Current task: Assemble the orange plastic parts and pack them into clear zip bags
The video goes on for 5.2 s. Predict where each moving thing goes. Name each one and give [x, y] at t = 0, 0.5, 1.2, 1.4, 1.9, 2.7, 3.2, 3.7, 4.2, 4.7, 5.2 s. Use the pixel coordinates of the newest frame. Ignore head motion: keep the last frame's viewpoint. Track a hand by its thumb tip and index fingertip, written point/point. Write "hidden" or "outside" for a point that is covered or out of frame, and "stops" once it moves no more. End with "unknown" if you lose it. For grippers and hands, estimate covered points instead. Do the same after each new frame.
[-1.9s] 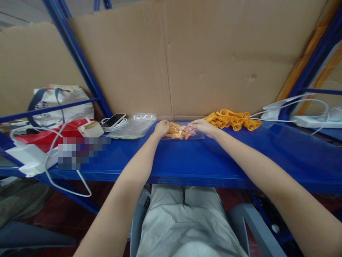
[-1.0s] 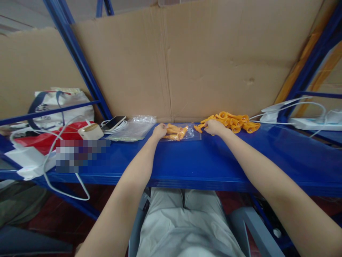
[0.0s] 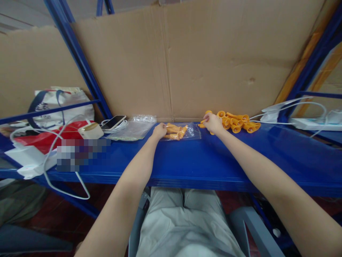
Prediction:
orange plastic toy horn: [207, 116] [203, 112] [193, 128] [192, 128] [188, 130] [189, 132] hidden hidden hidden hidden hidden
left hand: [164, 127]/[166, 126] [165, 127]/[166, 126] [165, 127]/[166, 127] [165, 127]/[167, 127] [168, 128]/[169, 127] [177, 126]/[174, 126] [178, 127]/[176, 128] [178, 118]/[181, 126] [173, 123]/[176, 124] unknown
right hand: [205, 122]/[202, 119] [204, 119]/[204, 108] [201, 130]/[198, 131] [198, 130]/[195, 130] [192, 133]/[191, 134] [192, 132]/[186, 128] [194, 130]/[194, 129] [192, 131]/[193, 129] [188, 131]/[185, 131] [191, 129]/[191, 129] [195, 129]/[196, 132]

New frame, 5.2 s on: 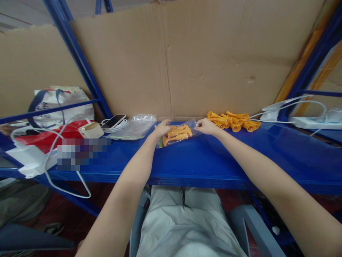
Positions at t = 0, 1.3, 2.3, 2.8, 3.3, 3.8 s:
clear zip bag with colorful header: [177, 133] [181, 142] [181, 143] [183, 143] [185, 146] [185, 147]
left hand: [172, 128]/[173, 122] [172, 130]/[170, 127] [167, 131]/[170, 134] [171, 125]/[173, 129] [175, 124]/[177, 129] [176, 124]/[178, 129]
right hand: [195, 128]/[196, 131] [197, 127]/[197, 125] [200, 129]/[198, 132] [190, 125]/[195, 126] [198, 114]/[198, 123] [188, 127]/[188, 130]

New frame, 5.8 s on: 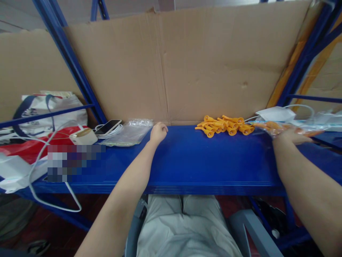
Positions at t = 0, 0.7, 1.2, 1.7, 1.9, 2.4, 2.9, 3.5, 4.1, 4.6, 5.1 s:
left hand: [162, 129]/[167, 133] [164, 130]/[168, 133] [164, 130]/[169, 134] [161, 134]/[161, 128] [156, 134]/[151, 130] [152, 134]/[149, 134] [153, 135]/[150, 134] [152, 135]/[147, 134] [145, 138]/[142, 134] unknown

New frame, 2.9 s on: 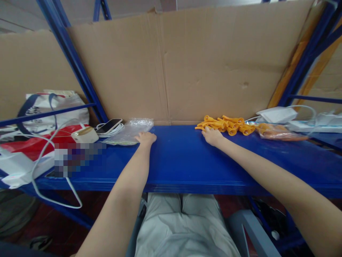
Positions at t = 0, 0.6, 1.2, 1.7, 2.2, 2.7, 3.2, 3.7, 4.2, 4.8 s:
clear zip bag with colorful header: [131, 131] [131, 131] [131, 133] [132, 132] [132, 132] [149, 102] [180, 129] [180, 134] [178, 134] [176, 132]
left hand: [153, 134]/[150, 133] [152, 134]/[147, 133] [145, 137]/[143, 133] unknown

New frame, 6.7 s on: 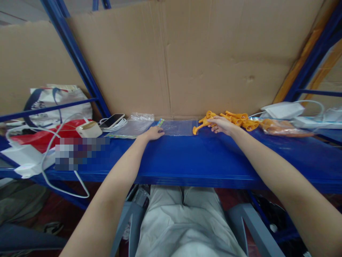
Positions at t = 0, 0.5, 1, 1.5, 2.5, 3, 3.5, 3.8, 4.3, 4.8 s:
clear zip bag with colorful header: [177, 128] [178, 127] [169, 128] [168, 127] [175, 127] [180, 129] [186, 130] [192, 132] stops
orange plastic toy horn: [201, 126] [198, 128] [195, 128] [196, 128] [199, 126] [192, 129] [185, 131] [183, 132] [182, 134] [181, 135]
left hand: [164, 133]/[164, 132] [164, 133]/[164, 132] [176, 131]/[178, 130] [189, 128]/[183, 128] [193, 126]/[195, 127] [198, 120]/[200, 122] unknown
right hand: [206, 121]/[207, 122] [206, 122]/[201, 124] [204, 122]/[199, 125] [204, 121]/[201, 125] [200, 123]/[198, 123] [195, 129]/[192, 126] [196, 129]/[192, 127] [196, 129]/[190, 128] [193, 134]/[191, 132] [194, 136]/[191, 134]

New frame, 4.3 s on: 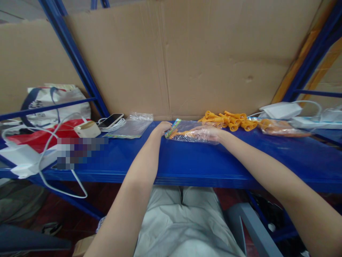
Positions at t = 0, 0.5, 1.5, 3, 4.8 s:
clear zip bag with colorful header: [192, 131] [191, 132] [192, 130] [184, 129] [182, 131]
orange plastic toy horn: hidden [207, 120] hidden [207, 122] [202, 126]
right hand: [192, 134]/[190, 132] [192, 136]/[190, 133] [204, 123]/[199, 122] [208, 125]/[208, 125] [210, 129]/[207, 128]

